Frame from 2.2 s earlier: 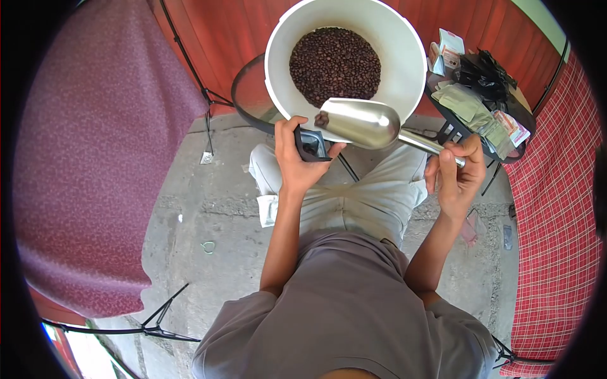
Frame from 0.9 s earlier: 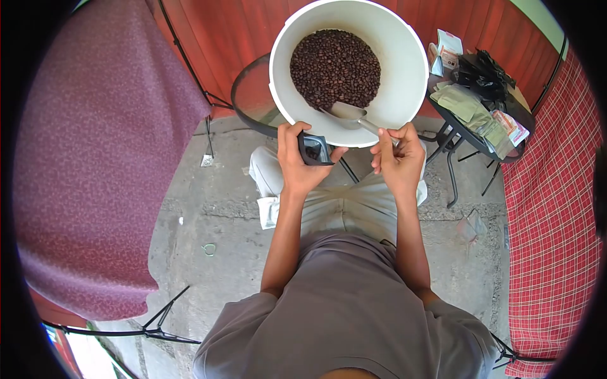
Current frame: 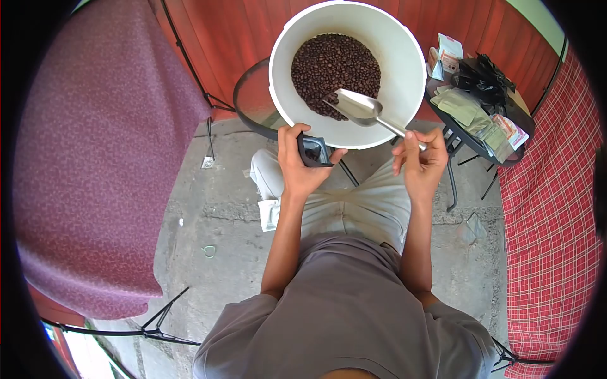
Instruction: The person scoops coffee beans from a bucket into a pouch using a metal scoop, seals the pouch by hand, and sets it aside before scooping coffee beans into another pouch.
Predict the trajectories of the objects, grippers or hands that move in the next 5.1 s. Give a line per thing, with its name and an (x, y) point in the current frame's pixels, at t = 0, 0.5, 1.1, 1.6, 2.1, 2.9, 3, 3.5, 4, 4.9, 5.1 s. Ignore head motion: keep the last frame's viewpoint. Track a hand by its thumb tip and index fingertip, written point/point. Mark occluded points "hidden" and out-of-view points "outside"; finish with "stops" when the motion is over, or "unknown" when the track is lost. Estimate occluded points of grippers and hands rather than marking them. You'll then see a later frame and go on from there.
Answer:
metal scoop: (366, 112) (365, 145) (381, 116) (357, 117) (355, 114) (370, 125) (370, 135) (370, 132) (365, 118) (359, 115) (361, 114)
left hand: (343, 149)/(309, 125) (331, 154)/(307, 124) (343, 149)/(309, 123) (344, 150)/(310, 125) (343, 149)/(309, 124) (341, 148)/(306, 122) (337, 149)/(307, 122) (338, 149)/(307, 122) (343, 150)/(308, 125) stops
right hand: (406, 132)/(415, 140) (430, 159)/(439, 162) (431, 143)/(441, 149) (382, 134)/(387, 141) (378, 134)/(387, 141) (430, 148)/(440, 154) (434, 156)/(444, 159) (428, 158)/(440, 162) (393, 134)/(401, 141) (385, 137)/(392, 145) (396, 137)/(404, 146)

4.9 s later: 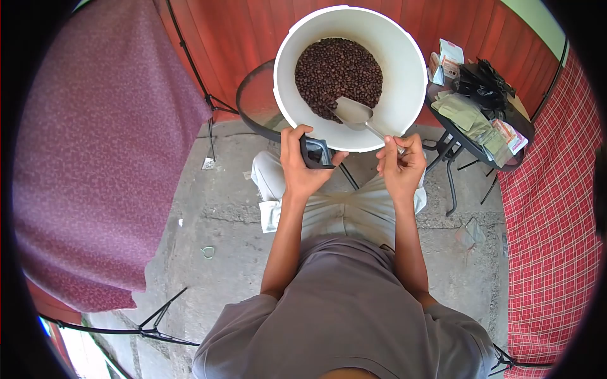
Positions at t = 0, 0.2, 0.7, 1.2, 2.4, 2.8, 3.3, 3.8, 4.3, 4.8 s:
metal scoop: (359, 117) (362, 115) (377, 135) (361, 150) (351, 122) (350, 119) (364, 120) (360, 152) (374, 113) (354, 119)
left hand: (344, 152)/(311, 125) (344, 152)/(311, 125) (340, 153)/(309, 126) (329, 155)/(308, 126) (343, 153)/(311, 127) (343, 154)/(309, 127) (340, 151)/(306, 124) (326, 156)/(306, 124) (341, 149)/(307, 121) (343, 151)/(310, 125)
right hand: (385, 138)/(392, 146) (396, 137)/(404, 146) (438, 160)/(449, 164) (418, 172)/(430, 176) (374, 141)/(381, 149) (375, 139)/(382, 149) (412, 142)/(423, 149) (417, 171)/(429, 174) (405, 137)/(415, 144) (372, 138)/(379, 146)

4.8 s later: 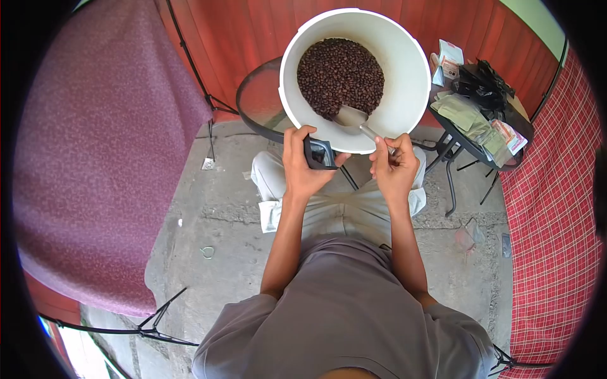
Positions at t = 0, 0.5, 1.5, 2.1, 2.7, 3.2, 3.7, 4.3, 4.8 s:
metal scoop: (358, 120) (358, 115) (361, 152) (375, 117) (358, 120) (356, 113) (363, 129) (357, 145) (367, 139)
small black pouch: (320, 154) (317, 154) (307, 152) (314, 152) (315, 153) (314, 152) (312, 151) (307, 153) (313, 151)
left hand: (346, 153)/(315, 126) (345, 152)/(312, 125) (327, 156)/(308, 124) (343, 151)/(309, 123) (343, 152)/(310, 125) (340, 151)/(308, 124) (340, 151)/(306, 123) (328, 156)/(306, 124) (334, 152)/(307, 123)
right hand: (375, 139)/(382, 148) (384, 138)/(392, 147) (417, 166)/(430, 170) (415, 143)/(425, 149) (380, 137)/(385, 146) (384, 137)/(391, 147) (419, 153)/(430, 159) (411, 166)/(423, 171) (421, 166)/(433, 171)

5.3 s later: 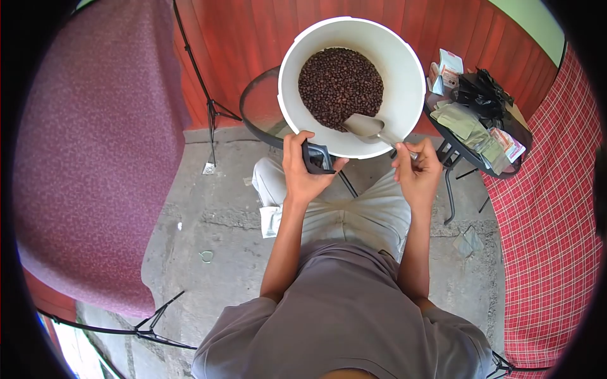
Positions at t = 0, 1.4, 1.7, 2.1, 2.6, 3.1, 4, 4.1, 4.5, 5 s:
metal scoop: (372, 129) (361, 123) (368, 126) (370, 147) (365, 151) (364, 157) (361, 130) (358, 128) stops
right hand: (398, 145)/(406, 153) (393, 145)/(401, 153) (411, 147)/(419, 155) (425, 163)/(436, 168) (420, 166)/(433, 170) (417, 177)/(429, 179) (388, 145)/(394, 153) (384, 146)/(390, 152) (380, 146)/(385, 154) (391, 147)/(400, 154)

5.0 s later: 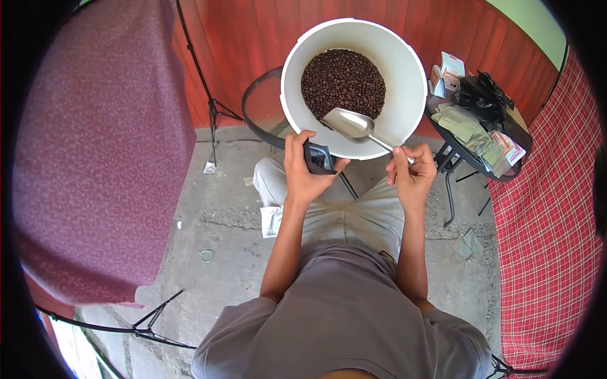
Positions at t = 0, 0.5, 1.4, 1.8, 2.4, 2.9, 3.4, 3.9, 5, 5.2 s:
metal scoop: (358, 128) (358, 140) (373, 131) (360, 130) (375, 121) (372, 152) (375, 134) (361, 130) (373, 127) (378, 145)
right hand: (394, 149)/(403, 156) (404, 157)/(415, 164) (408, 148)/(417, 156) (381, 146)/(386, 153) (411, 144)/(419, 153) (427, 169)/(441, 172) (423, 160)/(432, 165) (385, 145)/(391, 153) (423, 150)/(432, 159) (435, 163)/(446, 172)

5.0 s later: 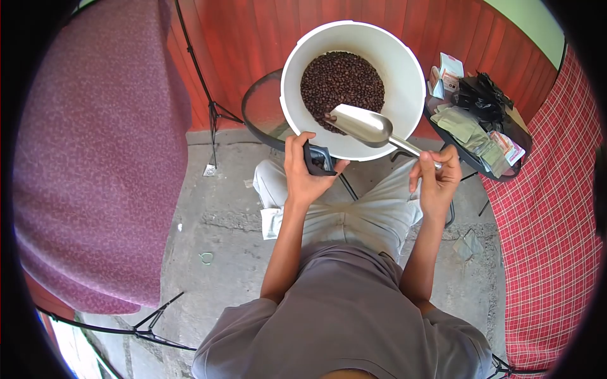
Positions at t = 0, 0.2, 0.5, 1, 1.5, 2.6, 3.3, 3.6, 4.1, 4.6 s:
metal scoop: (373, 130) (377, 147) (363, 162) (378, 132) (361, 131) (367, 150) (378, 129) (367, 134) (364, 128) (373, 132)
left hand: (345, 161)/(315, 132) (341, 161)/(313, 132) (333, 166)/(313, 133) (345, 160)/(315, 132) stops
right hand: (422, 151)/(431, 160) (434, 164)/(445, 173) (415, 179)/(426, 184) (409, 148)/(416, 156) (386, 146)/(391, 153) (422, 166)/(435, 171) (419, 151)/(427, 159) (394, 144)/(400, 153) (391, 144)/(397, 153) (401, 143)/(407, 153)

